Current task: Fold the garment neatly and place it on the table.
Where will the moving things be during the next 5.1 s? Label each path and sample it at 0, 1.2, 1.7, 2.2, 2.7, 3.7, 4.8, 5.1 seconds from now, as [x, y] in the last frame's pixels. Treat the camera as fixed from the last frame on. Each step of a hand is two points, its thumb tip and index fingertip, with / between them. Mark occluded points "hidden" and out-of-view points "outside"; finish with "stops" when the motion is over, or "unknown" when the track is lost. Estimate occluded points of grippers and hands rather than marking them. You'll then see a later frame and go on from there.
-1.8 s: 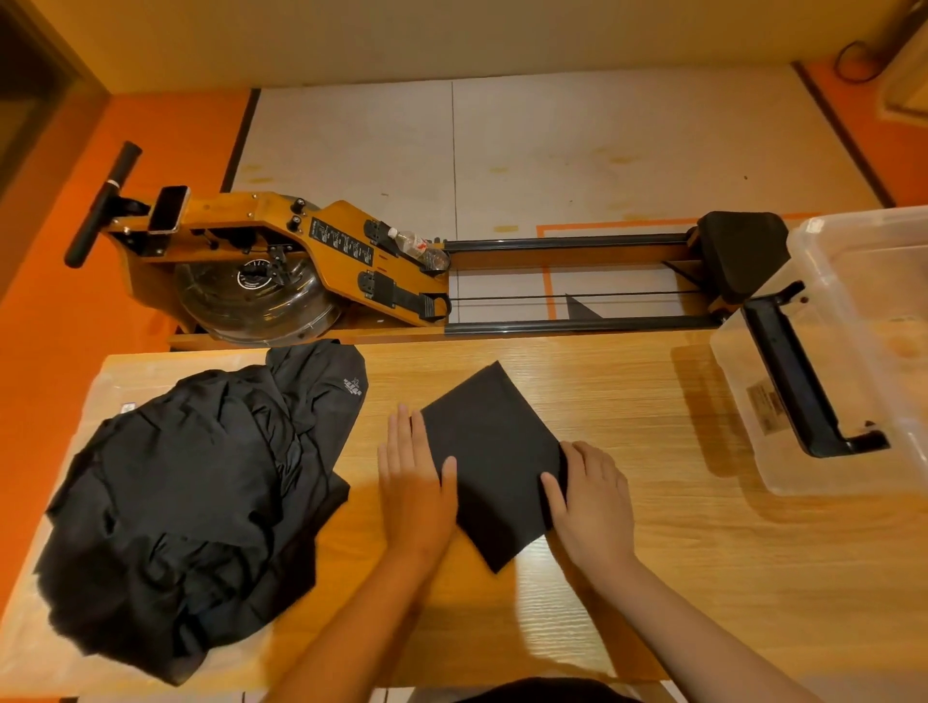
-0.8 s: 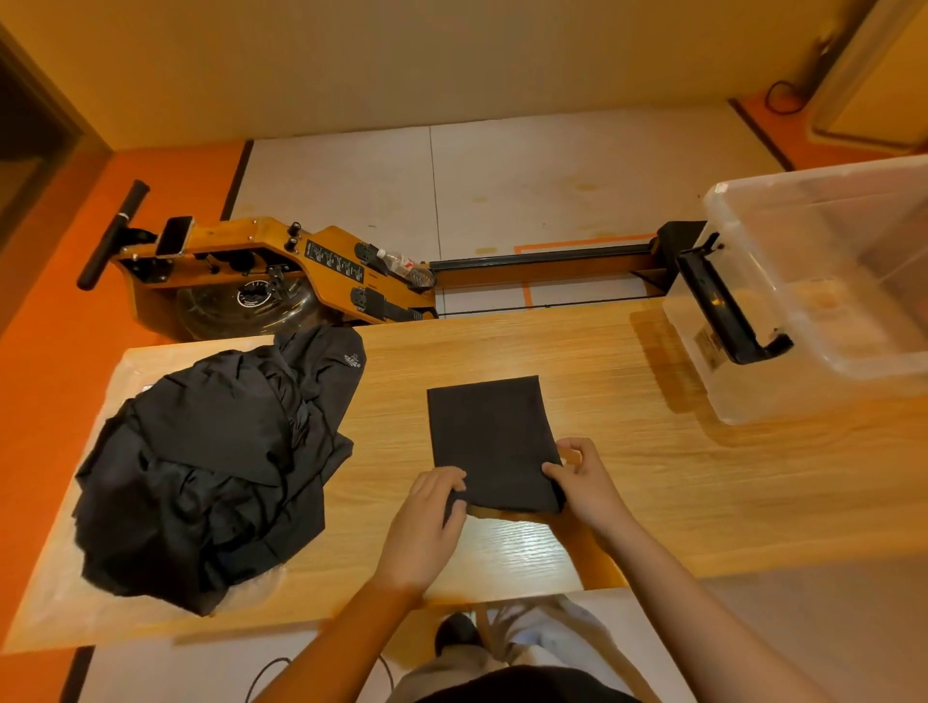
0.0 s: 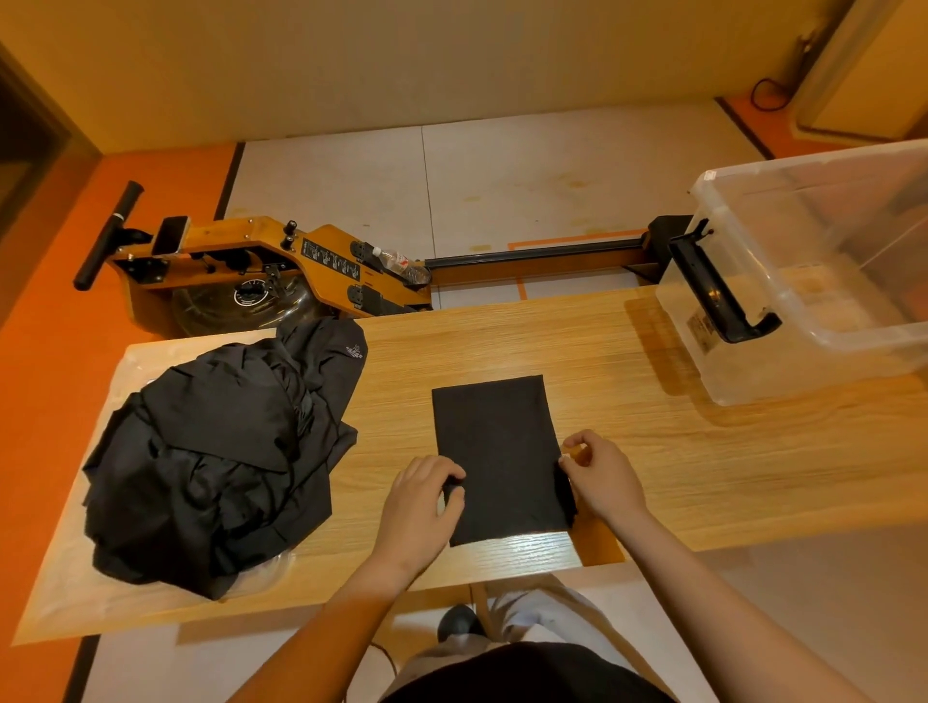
black garment: [500, 458] [479, 278] [482, 380] [487, 432] [488, 421] [482, 423] [513, 461] [542, 378]
left hand: [458, 484]/[465, 471] [432, 258]/[439, 245] [447, 438]/[458, 402] [444, 481]/[454, 473] [447, 385]/[449, 386] [472, 428]/[461, 398] [498, 467]/[495, 447] [531, 382]/[524, 379]
right hand: [562, 454]/[565, 444] [519, 245]/[504, 228] [525, 442]/[511, 429] [534, 482]/[525, 471] [521, 390]/[522, 388] [491, 421]/[490, 395] [530, 470]/[538, 458] [532, 424]/[522, 401]

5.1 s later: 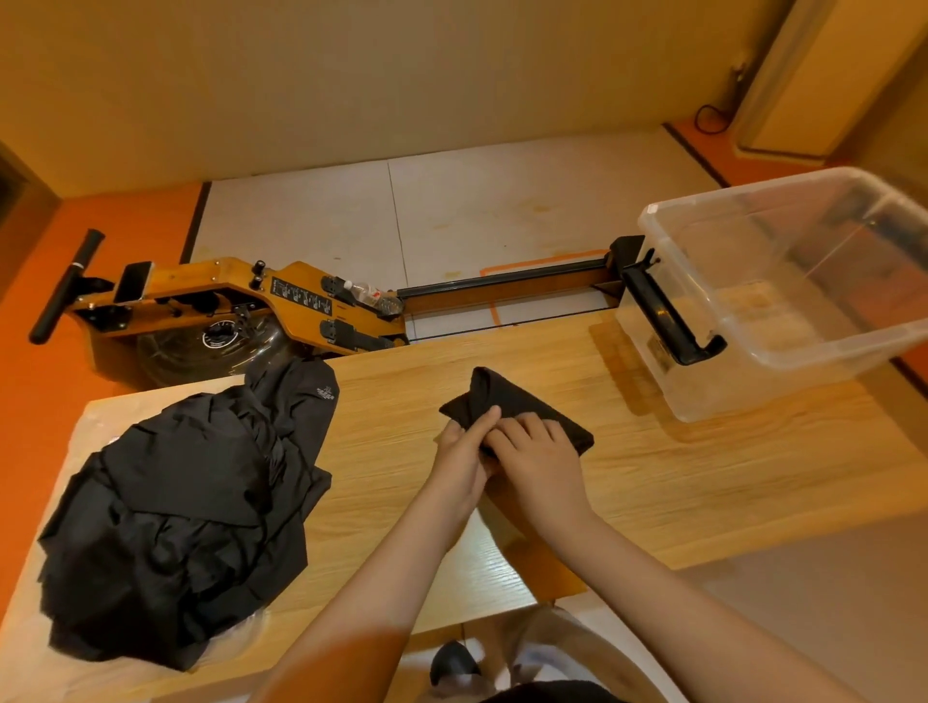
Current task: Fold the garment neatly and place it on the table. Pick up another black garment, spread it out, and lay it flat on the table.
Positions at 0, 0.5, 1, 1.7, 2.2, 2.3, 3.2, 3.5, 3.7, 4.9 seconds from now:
black garment: [512, 409] [505, 429] [510, 426] [589, 352] [601, 349] stops
black sleeveless shirt: [177, 475] [177, 475] [177, 475] [177, 475] [177, 475] [177, 475] [177, 475] [177, 475] [226, 497] [409, 290]
left hand: [500, 414]/[495, 410] [485, 428]/[479, 393] [489, 431]/[464, 397] [574, 352]/[560, 315] [579, 356]/[566, 322] [578, 363]/[566, 327] [418, 406]/[396, 367] [248, 471]/[223, 429] [187, 507]/[167, 467] [261, 83]/[279, 113]
right hand: [504, 456]/[493, 434] [514, 465]/[511, 431] [502, 479]/[498, 447] [578, 384]/[582, 354] [577, 411]/[591, 373] [579, 418]/[593, 381] [443, 429]/[437, 390] [267, 481]/[262, 421] [210, 500]/[215, 454] [389, 59]/[403, 126]

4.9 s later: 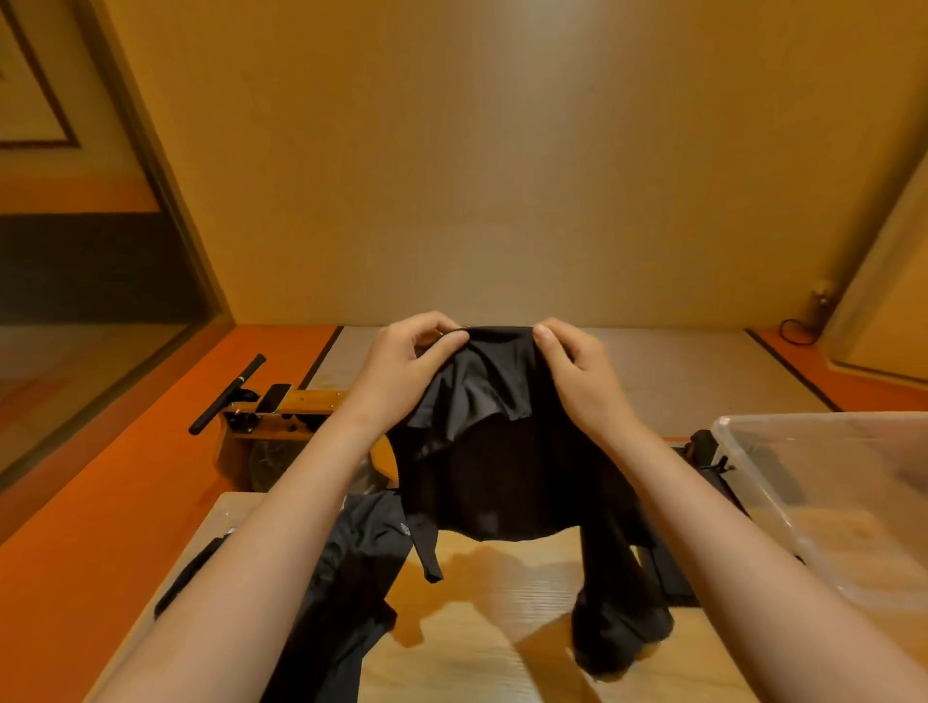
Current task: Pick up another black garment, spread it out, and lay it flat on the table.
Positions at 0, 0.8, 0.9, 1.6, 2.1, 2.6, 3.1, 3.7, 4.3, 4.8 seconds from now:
black sleeveless shirt: [508, 457] [538, 571] [539, 575] [541, 591] [535, 595] [536, 598] [546, 585] [514, 462] [513, 366] [516, 338]
left hand: [462, 332]/[468, 348] [464, 586]/[451, 550] [470, 586]/[462, 551] [484, 602]/[457, 614] [457, 643]/[460, 617] [527, 652]/[528, 644] [428, 490]/[431, 493] [357, 326]/[361, 328] [357, 216]/[357, 207] [360, 172]/[356, 168]
right hand: [535, 326]/[535, 359] [499, 615]/[506, 610] [485, 634]/[496, 630] [486, 629]/[490, 637] [537, 640]/[531, 646] outside [626, 557]/[628, 560] [632, 401]/[631, 406] [677, 222]/[672, 218] [718, 178]/[703, 172]

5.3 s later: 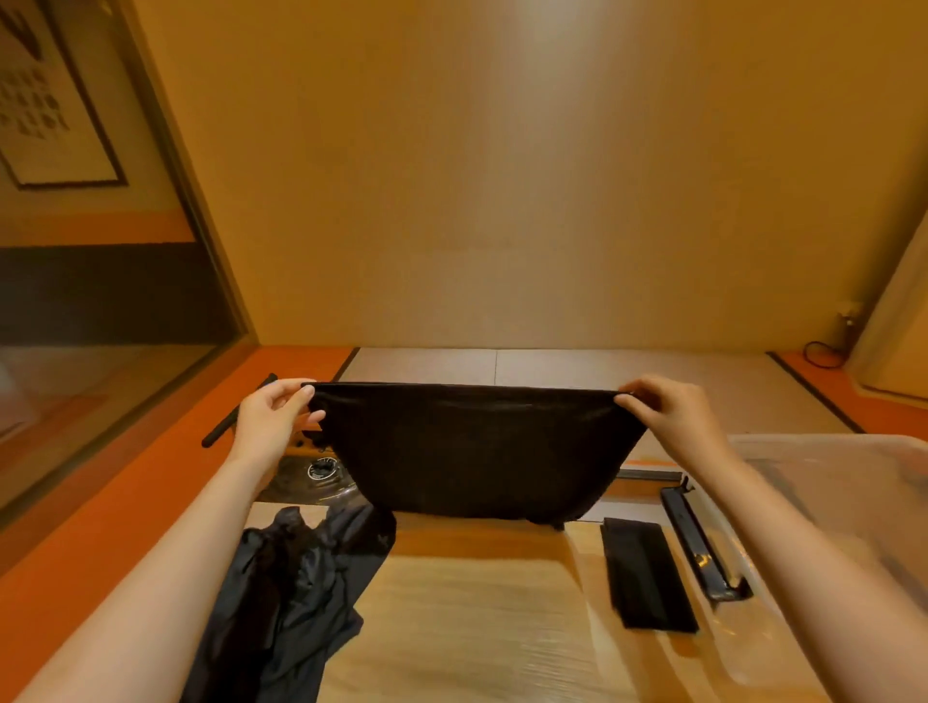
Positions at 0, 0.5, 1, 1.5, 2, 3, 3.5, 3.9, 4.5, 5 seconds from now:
black sleeveless shirt: [476, 455] [439, 595] outside outside [446, 580] [432, 568] outside outside outside [478, 660]
left hand: [308, 388]/[317, 383] [266, 634]/[279, 617] outside outside [295, 483]/[302, 476] [239, 547]/[246, 538] outside outside [277, 672]/[289, 661] [378, 535]/[368, 515]
right hand: [619, 400]/[614, 396] [620, 643]/[612, 636] outside outside [604, 495]/[602, 494] [663, 560]/[653, 551] outside outside outside [599, 543]/[621, 528]

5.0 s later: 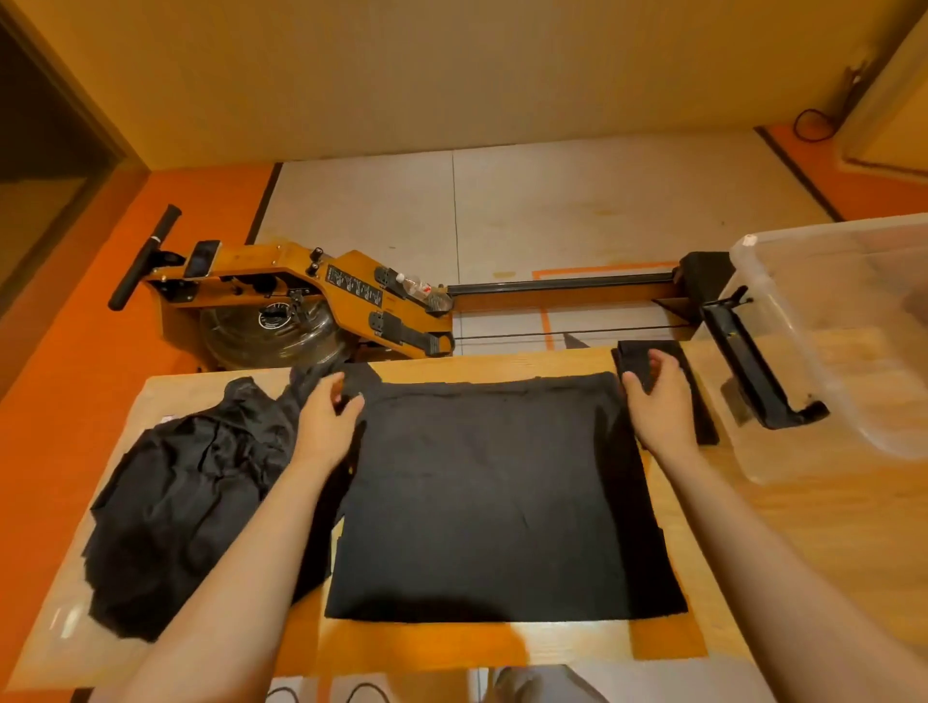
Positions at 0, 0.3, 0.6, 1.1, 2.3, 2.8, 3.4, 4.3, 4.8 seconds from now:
black sleeveless shirt: [496, 500] [490, 492] [494, 493] [496, 533] [387, 552] [257, 510] [547, 511] [528, 484] [522, 475]
left hand: [360, 398]/[343, 376] [402, 512]/[383, 469] [415, 621]/[394, 558] outside/[370, 627] [19, 369]/[39, 364] outside [543, 314]/[536, 279] [473, 476]/[450, 432] [444, 536]/[398, 511]
right hand: [627, 374]/[650, 352] [580, 503]/[588, 462] [570, 596]/[584, 539] [660, 700]/[611, 611] [744, 410]/[719, 420] [518, 517]/[491, 536] [725, 545]/[726, 525] [571, 514]/[575, 496] [621, 542]/[646, 502]

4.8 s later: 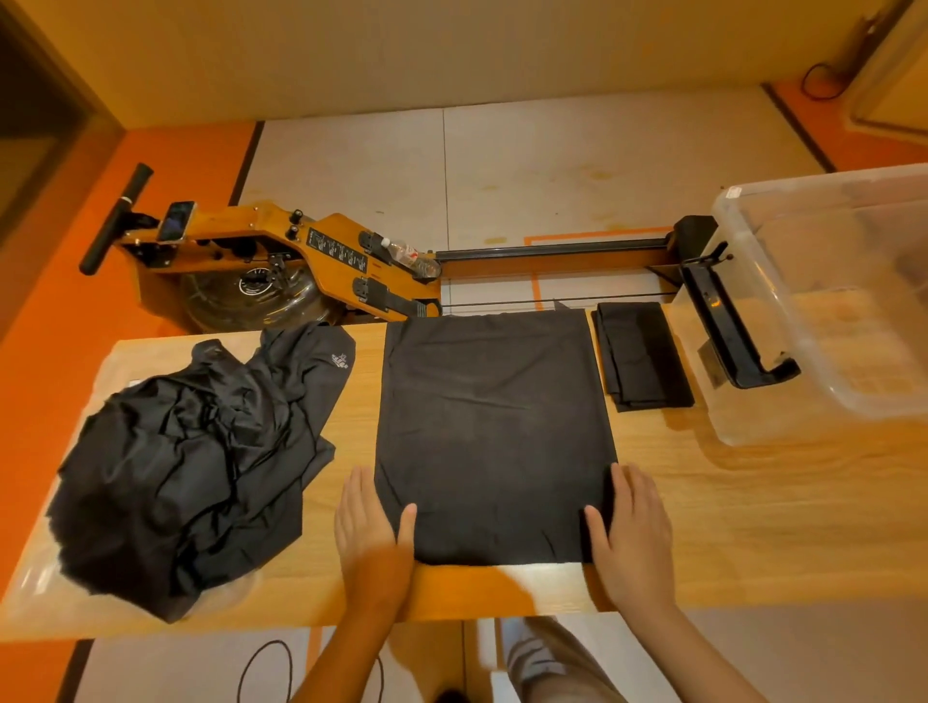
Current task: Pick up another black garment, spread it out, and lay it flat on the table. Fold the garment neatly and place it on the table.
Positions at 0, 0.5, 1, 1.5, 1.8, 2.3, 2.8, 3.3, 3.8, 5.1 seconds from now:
black sleeveless shirt: [493, 438] [495, 449] [494, 450] [482, 489] [470, 543] [463, 544] [460, 418] [462, 416] [454, 439] [453, 509]
left hand: [412, 498]/[369, 474] [404, 504]/[383, 526] [374, 524]/[365, 546] [362, 603]/[356, 614] [348, 666]/[345, 676] [325, 626]/[332, 620] [340, 374]/[345, 384] [415, 424]/[395, 411] [451, 474]/[435, 438] [395, 608]/[426, 582]
right hand: [591, 504]/[618, 464] [609, 513]/[622, 509] [617, 522]/[624, 529] [618, 583]/[628, 573] [620, 641]/[628, 628] [625, 616]/[617, 607] [566, 353]/[581, 343] [527, 426]/[532, 398] [514, 456]/[516, 433] [544, 583]/[533, 563]

